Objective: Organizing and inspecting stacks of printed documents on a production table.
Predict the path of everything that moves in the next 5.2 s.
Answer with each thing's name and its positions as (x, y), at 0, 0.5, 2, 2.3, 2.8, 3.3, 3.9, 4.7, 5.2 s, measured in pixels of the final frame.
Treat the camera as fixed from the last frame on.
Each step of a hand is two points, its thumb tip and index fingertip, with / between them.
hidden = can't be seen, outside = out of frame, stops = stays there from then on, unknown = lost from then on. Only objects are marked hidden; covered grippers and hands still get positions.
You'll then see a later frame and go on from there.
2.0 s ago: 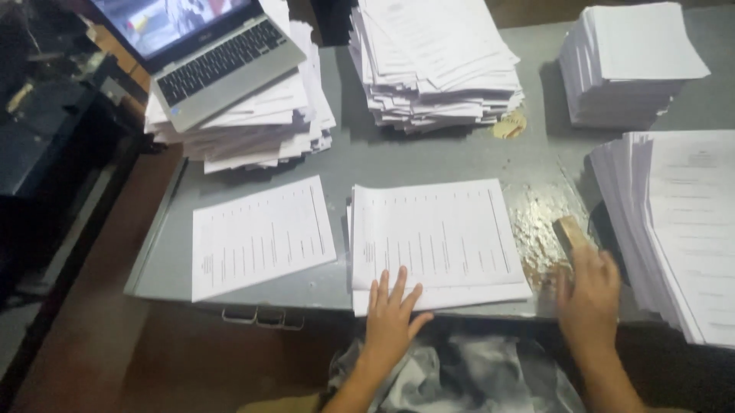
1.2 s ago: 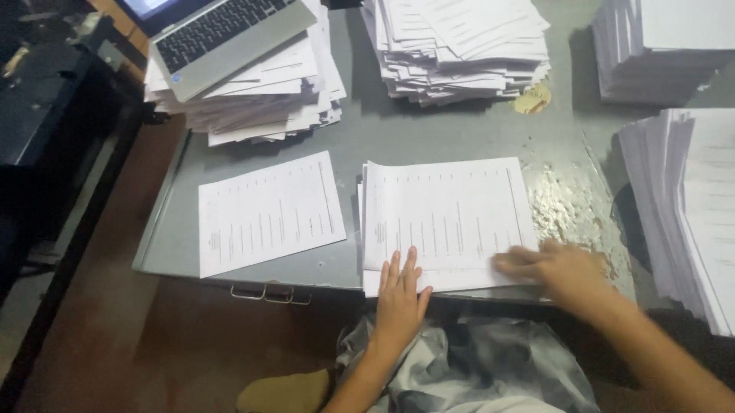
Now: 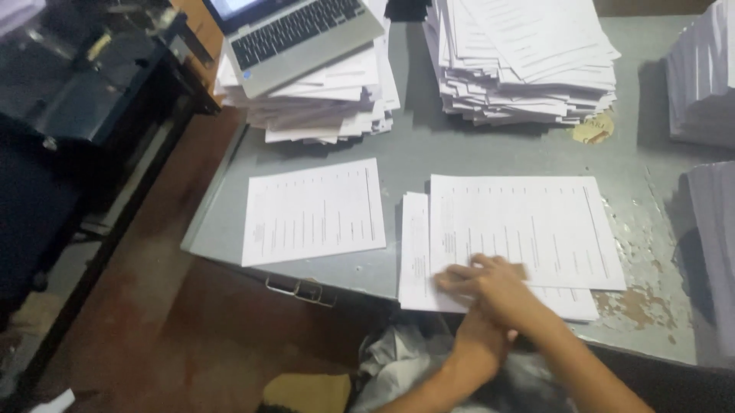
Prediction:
flat wooden block: (482, 276) (498, 255) (666, 284) (675, 295) stops
folded printed sheet: (521, 232) (524, 229) (497, 268) (512, 286) (516, 286) (490, 289) (500, 288) (519, 300) (547, 296)
left hand: (512, 328)/(514, 299) (488, 304)/(498, 288) (411, 291)/(408, 292) (471, 321)/(466, 325) (480, 327)/(475, 327) (468, 324)/(461, 326) (462, 323)/(459, 325) (432, 321)/(445, 330) (380, 312)/(389, 317)
right hand: (470, 292)/(437, 286) (491, 267)/(478, 252) (654, 300)/(638, 269) (483, 326)/(480, 321) (497, 321)/(501, 328) (552, 325)/(561, 315) (628, 347)/(636, 310) (520, 333)/(491, 326) (539, 335)/(520, 313)

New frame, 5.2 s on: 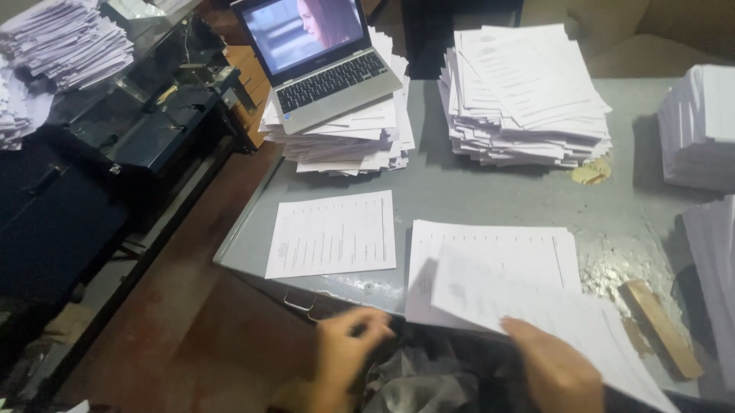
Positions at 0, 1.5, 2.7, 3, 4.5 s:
folded printed sheet: (540, 321) (327, 244) stops
folded printed sheet: hidden (497, 276) (507, 272) (498, 271) (508, 299)
left hand: (382, 321)/(390, 326) (414, 314)/(405, 321) (420, 287)/(417, 287) (427, 301)/(424, 297) (421, 287)/(405, 290)
right hand: (524, 347)/(506, 326) (541, 349)/(533, 326) (535, 342)/(533, 328) (559, 339)/(571, 306) (572, 321)/(563, 296)

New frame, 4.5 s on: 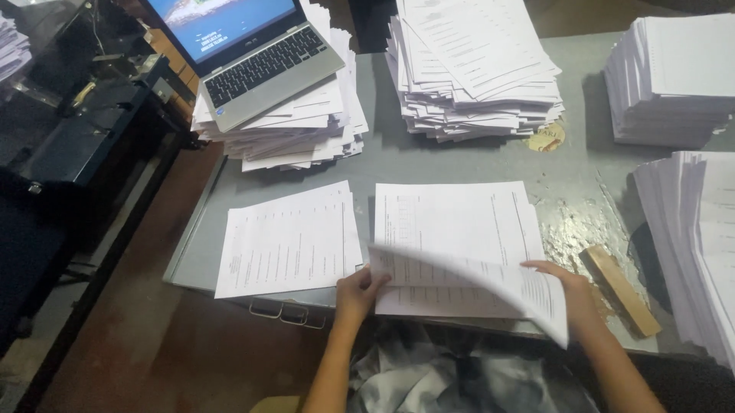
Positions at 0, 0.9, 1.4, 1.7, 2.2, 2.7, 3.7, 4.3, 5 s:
flat wooden block: (621, 290) (621, 290) (621, 290) (621, 290) (621, 290) (611, 278) (600, 287) (453, 292) (420, 288)
folded printed sheet: (477, 279) (462, 228) (456, 235) (453, 236) (456, 237) (456, 238) (456, 236) (467, 239) (466, 236)
left hand: (389, 279)/(373, 284) (399, 277)/(377, 265) (396, 284)/(400, 258) (425, 309)/(437, 286) (430, 312)/(440, 288) (438, 316)/(445, 287) (440, 315)/(440, 284) (477, 325)/(485, 304) (478, 325)/(476, 290)
right hand: (538, 291)/(528, 268) (506, 283)/(538, 283) (504, 281)/(498, 251) (495, 302)/(473, 274) (481, 311)/(489, 284) (594, 280)/(600, 259) (584, 289)/(537, 273) (441, 303)/(415, 294) (406, 298)/(386, 293)

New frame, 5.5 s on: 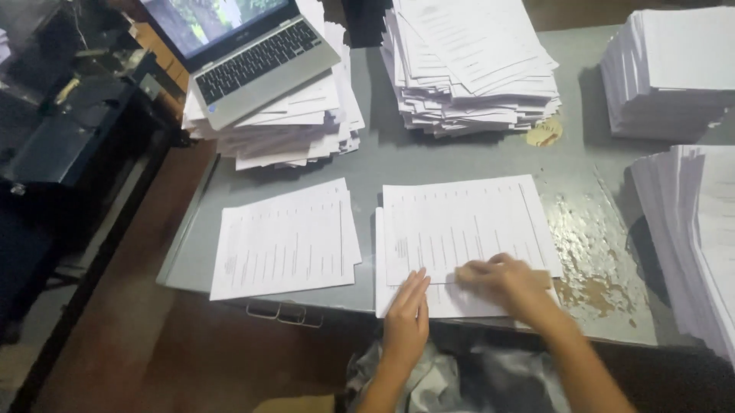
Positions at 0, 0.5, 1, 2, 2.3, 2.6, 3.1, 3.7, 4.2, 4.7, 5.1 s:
flat wooden block: (503, 276) (630, 301) stops
folded printed sheet: (466, 229) (468, 228) (472, 225) (476, 283) (477, 287) (468, 288) (457, 283) (475, 339) (475, 329) (503, 315) (466, 307)
left hand: (421, 296)/(430, 276) (427, 293)/(435, 277) (444, 276)/(438, 278) (438, 334)/(439, 334) (430, 334)/(430, 335) (414, 331)/(412, 327) (382, 315)/(383, 318) (398, 339)/(396, 340) (414, 341)/(419, 343) (331, 318)/(343, 325) (399, 322)/(390, 307)
right hand: (468, 280)/(462, 266) (610, 307)/(573, 277) (483, 297)/(480, 279) (450, 327)/(449, 325) (469, 321)/(466, 321) (493, 313)/(493, 310) (574, 292)/(573, 284) (458, 376)/(448, 346) (467, 359)/(444, 338) (520, 340)/(487, 320) (447, 355)/(425, 334)

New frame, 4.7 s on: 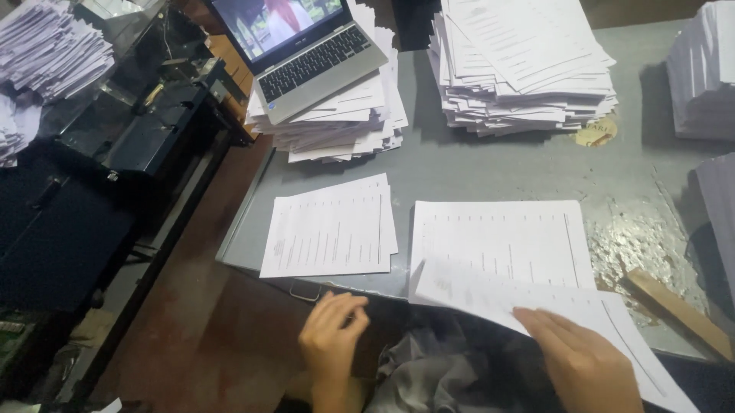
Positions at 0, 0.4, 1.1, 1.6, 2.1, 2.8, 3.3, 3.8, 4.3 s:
folded printed sheet: (534, 315) (498, 308) (327, 226) (328, 227) (328, 227) (328, 227) (328, 227) hidden hidden
thin stack of printed sheets: (501, 252) (501, 252) (501, 252) (501, 252) (493, 284) (510, 295) (528, 276) (325, 226) (386, 247)
left hand: (360, 301)/(372, 308) (428, 316)/(421, 302) (281, 255)/(276, 255) (395, 268)/(395, 257) (405, 302)/(395, 287) (425, 319)/(421, 305) (415, 278)/(415, 263) (288, 238)/(269, 235) (348, 261)/(322, 250)
right hand: (548, 338)/(513, 315) (475, 352)/(453, 329) (500, 316)/(499, 290) (564, 287)/(562, 268) (619, 338)/(625, 304) (593, 361)/(601, 339) (581, 298)/(607, 296) (376, 237)/(392, 211) (458, 268)/(466, 240)

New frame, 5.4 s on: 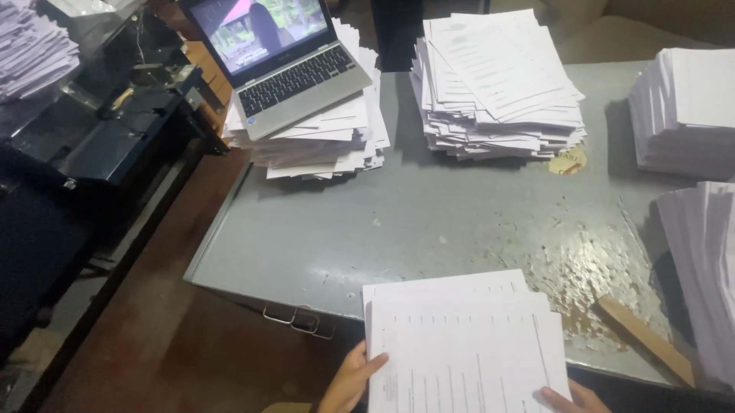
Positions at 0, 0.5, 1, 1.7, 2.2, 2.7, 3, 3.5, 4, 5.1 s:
flat wooden block: (647, 340) (647, 340) (647, 340) (647, 340) (647, 340) (647, 340) (647, 340) (631, 324) (536, 314) (628, 264)
thin stack of printed sheets: (465, 350) (505, 277) (511, 286) (510, 294) (497, 268) (477, 267) (478, 267) (484, 262) (482, 274) (465, 295)
left hand: (386, 359)/(385, 344) (404, 292)/(389, 272) (422, 285)/(403, 254) (407, 293)/(415, 292) (405, 298)/(400, 281) (412, 300)/(411, 297) (415, 298)/(413, 298) (458, 332)/(454, 331) (472, 353)/(475, 357) (399, 348)/(411, 352)
right hand: (543, 389)/(534, 381) (579, 325)/(583, 320) (567, 298)/(586, 269) (552, 313)/(566, 303) (549, 315)/(557, 307) (554, 295)/(574, 284) (564, 288)/(578, 273) (614, 330)/(607, 300) (524, 312)/(519, 302) (529, 320)/(516, 314)

